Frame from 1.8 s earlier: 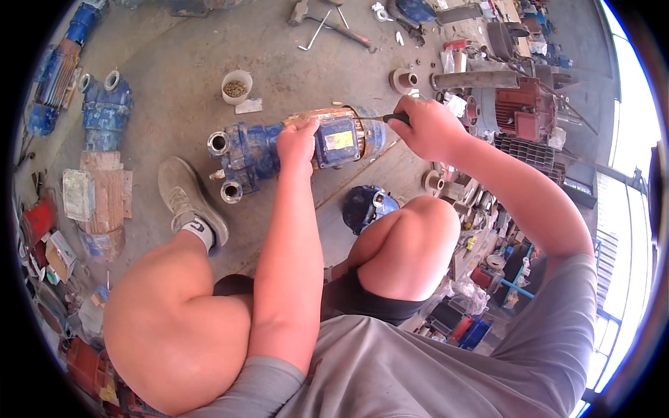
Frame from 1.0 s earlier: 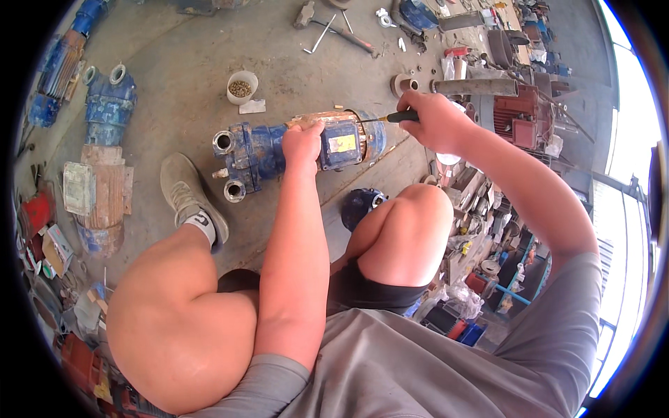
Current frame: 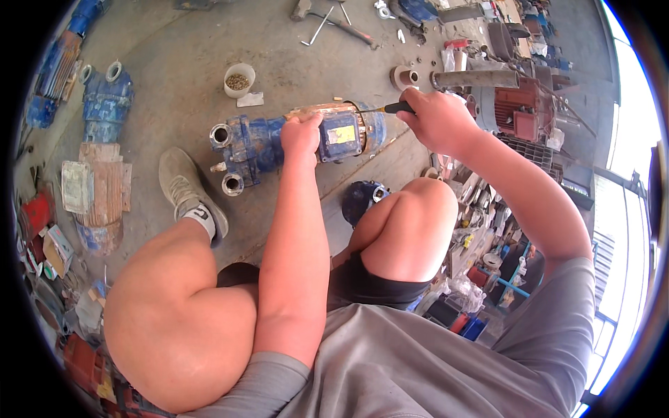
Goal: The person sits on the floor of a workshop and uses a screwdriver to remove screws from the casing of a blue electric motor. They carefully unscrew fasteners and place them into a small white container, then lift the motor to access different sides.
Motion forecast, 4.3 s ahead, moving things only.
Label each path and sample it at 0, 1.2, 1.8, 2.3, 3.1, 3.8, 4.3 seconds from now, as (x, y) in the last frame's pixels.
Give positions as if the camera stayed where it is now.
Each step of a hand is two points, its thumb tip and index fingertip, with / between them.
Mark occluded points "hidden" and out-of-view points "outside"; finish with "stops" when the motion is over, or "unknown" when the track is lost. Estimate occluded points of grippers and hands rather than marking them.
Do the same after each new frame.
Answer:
screwdriver with dark green and yellow handle: (385, 109) (385, 109) (393, 111) (390, 109) (392, 106) (401, 122) (396, 126)
left hand: (320, 113)/(318, 119) (320, 114)/(316, 117) (326, 115)/(322, 119) (324, 113)/(321, 118) (304, 110)/(305, 115) (327, 92)/(332, 84) (331, 97)/(344, 95)
right hand: (407, 117)/(416, 110) (399, 115)/(408, 113) (403, 111)/(405, 111) (398, 110)/(402, 111) (406, 102)/(404, 97) (422, 126)/(408, 125) (417, 131)/(405, 130)

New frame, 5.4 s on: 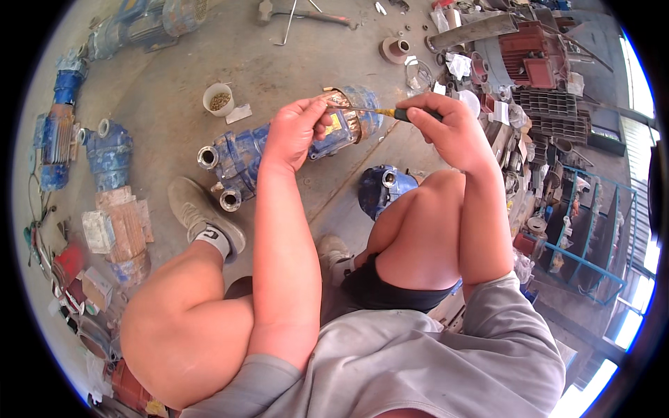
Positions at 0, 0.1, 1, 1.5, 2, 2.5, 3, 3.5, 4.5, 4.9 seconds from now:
screwdriver with dark green and yellow handle: (393, 113) (409, 120) (399, 143) (392, 139) (388, 137) (385, 138) (380, 133) (383, 136) stops
left hand: (321, 98)/(333, 106) (340, 104)/(351, 113) (355, 140)/(361, 134) (354, 137)/(362, 131) (354, 139)/(361, 134) (360, 135)/(370, 132) (369, 132)/(377, 131) (371, 131)/(379, 133) (373, 128)/(382, 132) (372, 129)/(384, 128)
right hand: (415, 113)/(406, 111) (429, 121)/(420, 119) (414, 149)/(412, 141) (405, 146)/(404, 135) (403, 145)/(397, 133) (399, 145)/(406, 128) (397, 140)/(405, 126) (396, 145)/(406, 126) (403, 135)/(414, 130) (397, 148)/(391, 130)

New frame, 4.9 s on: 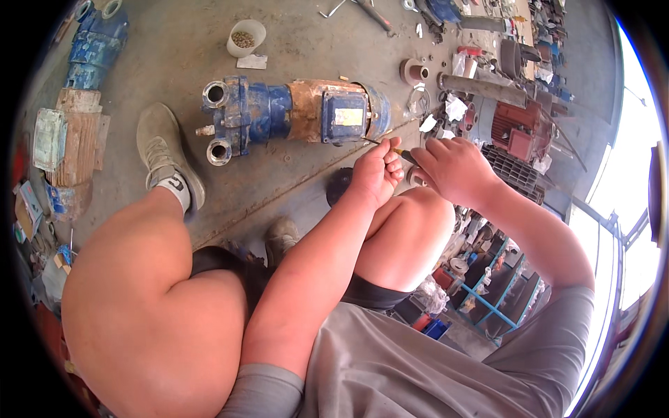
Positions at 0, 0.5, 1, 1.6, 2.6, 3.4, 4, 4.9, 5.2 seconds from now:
screwdriver with dark green and yellow handle: (401, 153) (403, 150) (404, 149) (399, 148) (404, 152) (435, 135) (428, 143) (423, 141) (402, 134)
left hand: (386, 138)/(397, 142) (387, 134)/(398, 143) (389, 139)/(398, 145) (384, 136)/(383, 152) (379, 163)/(386, 159) (381, 123)/(387, 128) (361, 109)/(371, 114) (363, 105)/(372, 108) (346, 105)/(361, 102)
right hand: (417, 168)/(417, 151) (421, 163)/(422, 146) (425, 162)/(428, 156) (418, 161)/(424, 146) (419, 157)/(425, 154) (462, 138)/(449, 141) (452, 148)/(442, 147) (445, 150)/(439, 144) (421, 147)/(420, 137)

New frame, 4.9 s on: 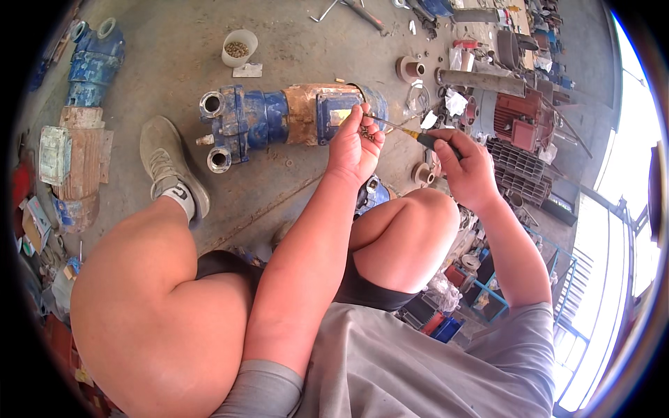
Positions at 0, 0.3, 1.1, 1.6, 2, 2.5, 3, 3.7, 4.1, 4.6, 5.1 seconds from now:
screwdriver with dark green and yellow handle: (417, 136) (395, 130) (365, 95) (352, 83) (347, 86) (364, 93) (362, 93) (362, 97) (361, 107) (364, 100) (361, 100)
left hand: (356, 105)/(366, 108) (340, 106)/(354, 102) (331, 91)/(336, 81) (335, 90)/(338, 84) (335, 93)/(339, 84) (344, 91)/(349, 87) (344, 90)/(353, 85) (346, 91)/(352, 93) (342, 98)/(353, 101) (346, 92)/(353, 96) (347, 90)/(350, 95)
right hand: (440, 143)/(434, 137) (415, 141)/(414, 132) (387, 96)/(388, 94) (373, 83)/(368, 73) (368, 90)/(369, 81) (387, 96)/(385, 81) (391, 93)/(400, 87) (384, 86)/(396, 120) (385, 125)/(391, 117) (398, 107)/(395, 99) (396, 111)/(393, 101)

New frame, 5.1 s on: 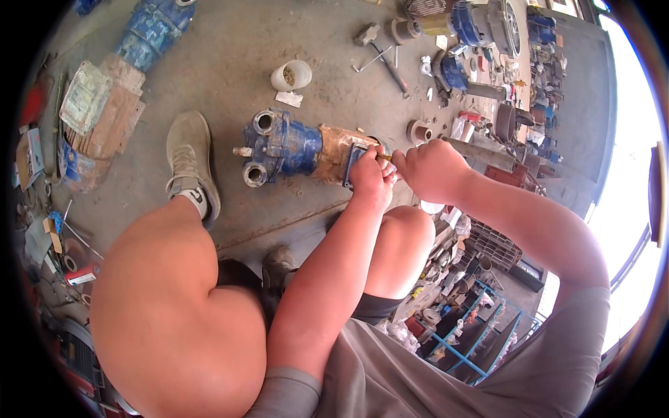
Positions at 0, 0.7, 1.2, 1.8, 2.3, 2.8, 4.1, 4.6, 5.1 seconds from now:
screwdriver with dark green and yellow handle: (389, 158) (392, 153) (393, 155) (389, 153) (388, 156) (393, 154) (310, 119) (296, 175) (326, 163)
left hand: (378, 146)/(381, 151) (381, 144)/(394, 149) (378, 145)/(390, 147) (375, 144)/(383, 146) (373, 143)/(383, 147) (375, 143)/(386, 149) (319, 114)/(325, 134) (311, 149)/(316, 164) (339, 129)/(349, 143)
right hand: (415, 174)/(415, 165) (408, 165)/(403, 159) (407, 161)/(412, 159) (408, 166)/(403, 146) (414, 171)/(413, 160) (419, 168)/(422, 163) (290, 97)/(300, 93) (289, 94)/(300, 91) (349, 99)/(352, 98)

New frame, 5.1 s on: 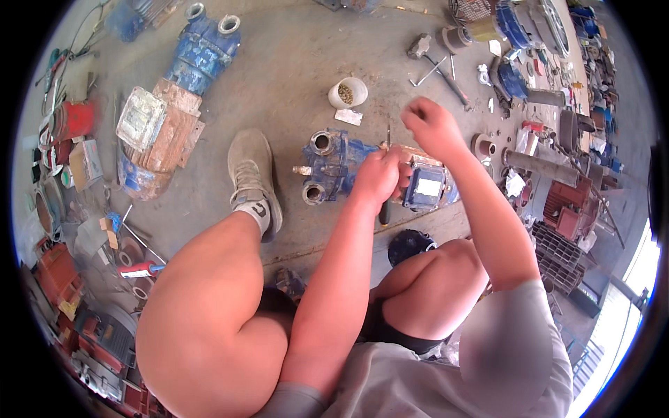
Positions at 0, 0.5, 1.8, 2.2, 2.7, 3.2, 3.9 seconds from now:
screwdriver with dark green and yellow handle: (386, 183) (429, 202) (467, 183) (463, 177) (469, 191) (448, 239) (446, 234)
single small brass screw: hidden (455, 165) (395, 141) (394, 137) (406, 154) (406, 210) (407, 205)
left hand: (397, 147)/(409, 162) (448, 158)/(451, 164) (386, 133)/(389, 133) (383, 129)/(392, 133) (397, 151)/(405, 155) (403, 208)/(402, 211) (404, 203)/(402, 209)
right hand: (407, 116)/(409, 115) (459, 174)/(467, 154) (490, 203)/(477, 190) (486, 199)/(474, 181) (487, 213)/(482, 194) (464, 259)/(464, 242) (458, 254)/(460, 236)

